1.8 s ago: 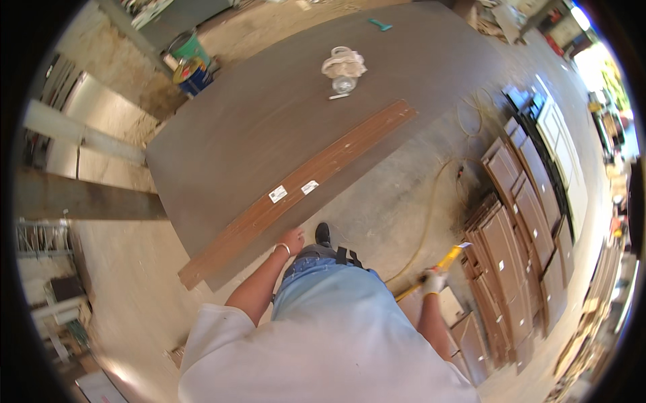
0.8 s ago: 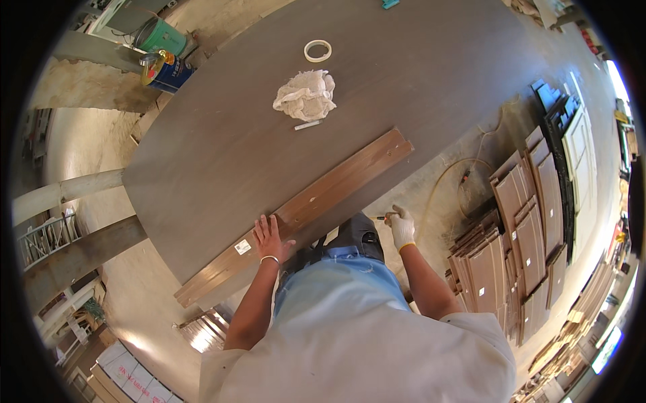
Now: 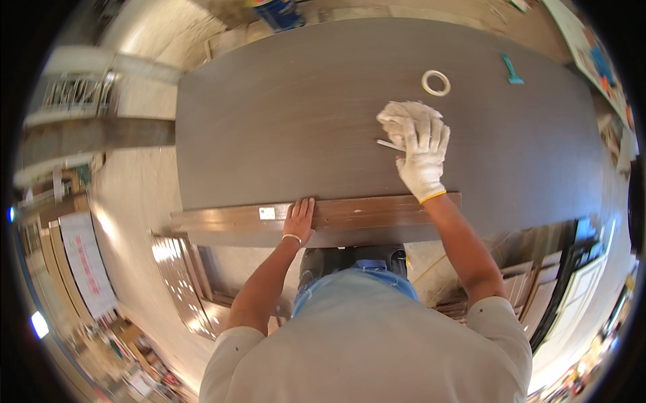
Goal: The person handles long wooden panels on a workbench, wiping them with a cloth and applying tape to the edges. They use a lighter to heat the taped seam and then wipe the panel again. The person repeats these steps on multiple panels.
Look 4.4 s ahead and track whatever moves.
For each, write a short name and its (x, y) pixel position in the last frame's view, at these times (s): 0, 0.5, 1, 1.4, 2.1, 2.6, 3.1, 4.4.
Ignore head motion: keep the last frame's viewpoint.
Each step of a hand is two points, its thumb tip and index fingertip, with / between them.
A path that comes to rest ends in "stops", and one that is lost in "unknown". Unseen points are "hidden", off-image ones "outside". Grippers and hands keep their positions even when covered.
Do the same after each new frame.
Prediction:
off-white cloth rag: (406, 121) (444, 98) (475, 154) (466, 182) (389, 143) (384, 172) (206, 215) (163, 197)
clear plastic bottle with yellow cap: (410, 130) (410, 130) (407, 129) (437, 120) (336, 125) (294, 136) stops
left hand: (312, 230)/(311, 199) (330, 222)/(326, 194) (396, 142)/(391, 108) (433, 129)/(447, 122) (334, 132)/(342, 114) (322, 190)/(316, 173) (311, 218)/(311, 204) (254, 211)/(247, 200)
right hand: (406, 155)/(409, 118) (461, 112)/(461, 96) (483, 171)/(479, 152) (480, 187)/(471, 173) (408, 143)/(393, 132) (393, 172)/(393, 162) (225, 226)/(204, 216) (167, 200)/(165, 191)

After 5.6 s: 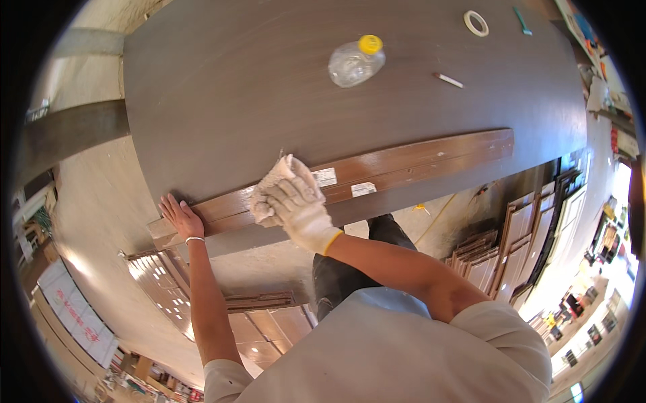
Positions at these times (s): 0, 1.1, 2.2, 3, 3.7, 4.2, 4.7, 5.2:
off-white cloth rag: (283, 187) (449, 143) (476, 146) (521, 139) (482, 151) (526, 131) (374, 105) (395, 95)
wider long brown wooden panel: (341, 171) (341, 171) (341, 171) (341, 171) (355, 166) (366, 162) (379, 162) (379, 162)
left hand: (181, 200)/(167, 192) (312, 164)/(293, 145) (297, 165)/(275, 146) (289, 164)/(267, 148) unknown
right hand: (281, 216)/(274, 195) (440, 151)/(448, 135) (458, 162)/(461, 148) (508, 148)/(509, 138) (466, 158)/(470, 137) (513, 145)/(518, 136) (378, 130)/(378, 104) (470, 40)/(471, 33)

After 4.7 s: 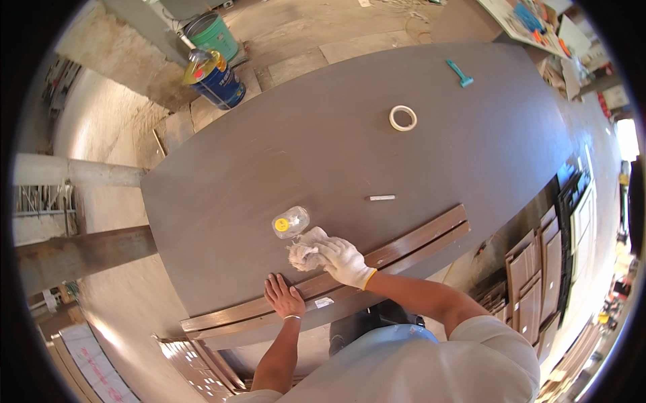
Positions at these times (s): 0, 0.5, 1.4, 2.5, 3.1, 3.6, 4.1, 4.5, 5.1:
off-white cloth rag: (308, 250) (333, 229) stops
roll of masking tape: (403, 118) (403, 118) (449, 281) (524, 288) (530, 296) (531, 303) (524, 310) stops
slim white lighter: (381, 197) (381, 197) (398, 147) (404, 181) stops
left hand: (292, 286)/(277, 274) (297, 292)/(282, 279) (400, 167)/(410, 150) (501, 308)/(515, 298) (504, 312)/(512, 312) (507, 318)/(515, 320) (498, 326)/(507, 327) (495, 328)/(507, 331) (496, 328)/(506, 333)
right hand: (323, 260)/(318, 242) (400, 138)/(401, 129) (449, 279)/(442, 277) (494, 307)/(506, 291) (500, 310)/(513, 304) (498, 314)/(511, 308) (492, 318)/(503, 314) (498, 318)/(511, 319) (494, 322)/(504, 314)

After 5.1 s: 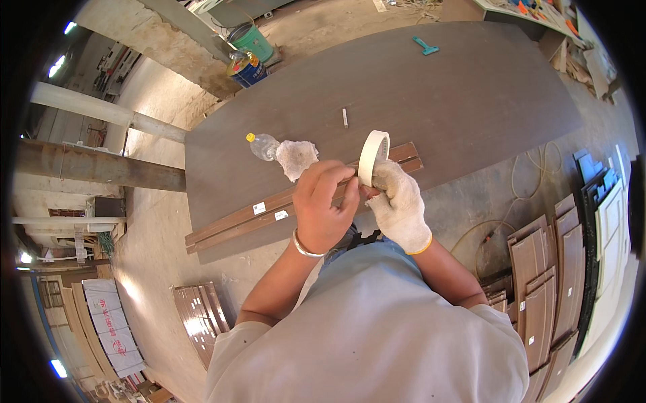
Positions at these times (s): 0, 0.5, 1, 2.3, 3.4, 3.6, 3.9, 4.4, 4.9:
roll of masking tape: (374, 158) (371, 157) (369, 157) (354, 170) (356, 163) (357, 162) (356, 170) (356, 181) (366, 174)
left hand: (353, 183)/(350, 176) (344, 179)/(345, 177) (349, 180)/(349, 173) (348, 189)/(346, 186) (350, 185)/(349, 186) (347, 187)/(348, 187) (349, 184)/(348, 186) (347, 195)/(350, 194) (357, 205)/(361, 204)
right hand: (371, 194)/(368, 174) (370, 187)/(362, 171) (376, 192)/(363, 169) (359, 184)/(360, 183) (359, 187)/(361, 176) (359, 188)/(362, 178) (360, 185)/(358, 179) (365, 171)/(354, 175) (371, 153)/(362, 160)

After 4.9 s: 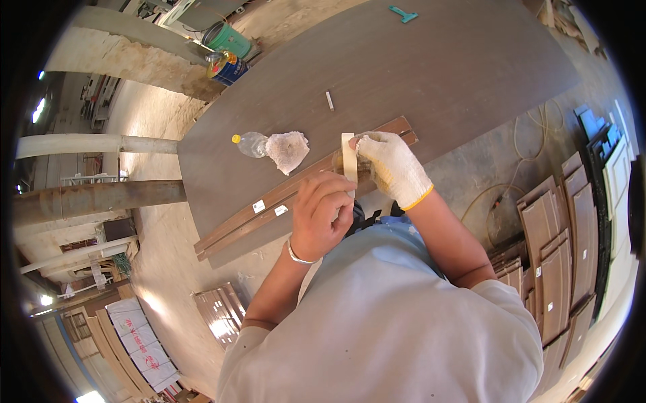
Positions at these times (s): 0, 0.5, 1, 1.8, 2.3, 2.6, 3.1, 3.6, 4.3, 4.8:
roll of masking tape: (350, 163) (346, 172) (356, 179) (375, 169) (387, 200) (379, 196) (385, 195) (374, 194) (365, 154) (366, 151)
small strip of masking tape: hidden (333, 179) (343, 177) (371, 154) (384, 131) (388, 139) stops
left hand: (346, 197)/(347, 199) (324, 177)/(325, 175) (333, 174)/(332, 172) (368, 145)/(366, 144) (391, 122)/(391, 121) (391, 136)/(393, 133) stops
right hand: (354, 139)/(346, 147) (352, 177)/(345, 176) (362, 180)/(357, 186) (379, 172)/(373, 174) (403, 204)/(400, 204) (389, 203)/(383, 201) (397, 199)/(388, 200) (385, 188)/(383, 186) (381, 148)/(378, 144) (382, 144)/(380, 141)

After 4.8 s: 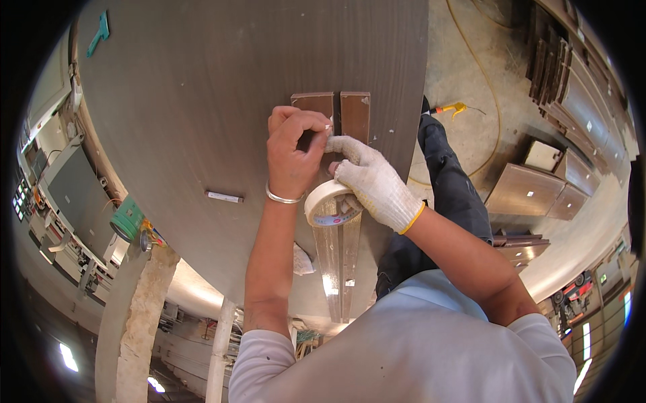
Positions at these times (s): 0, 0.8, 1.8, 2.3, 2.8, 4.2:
roll of masking tape: (334, 204) (336, 203) (335, 195) (336, 170) (406, 190) (490, 175)
left hand: (325, 128)/(322, 128) (327, 124)/(320, 122) (335, 112)/(310, 80) (328, 100)/(314, 79) (326, 130)/(304, 82) (329, 184)/(304, 176)
right hand: (334, 167)/(323, 153) (336, 170)/(324, 155) (336, 163)/(321, 145) (338, 133)/(321, 133) (406, 157)/(388, 158) (486, 157)/(471, 154)

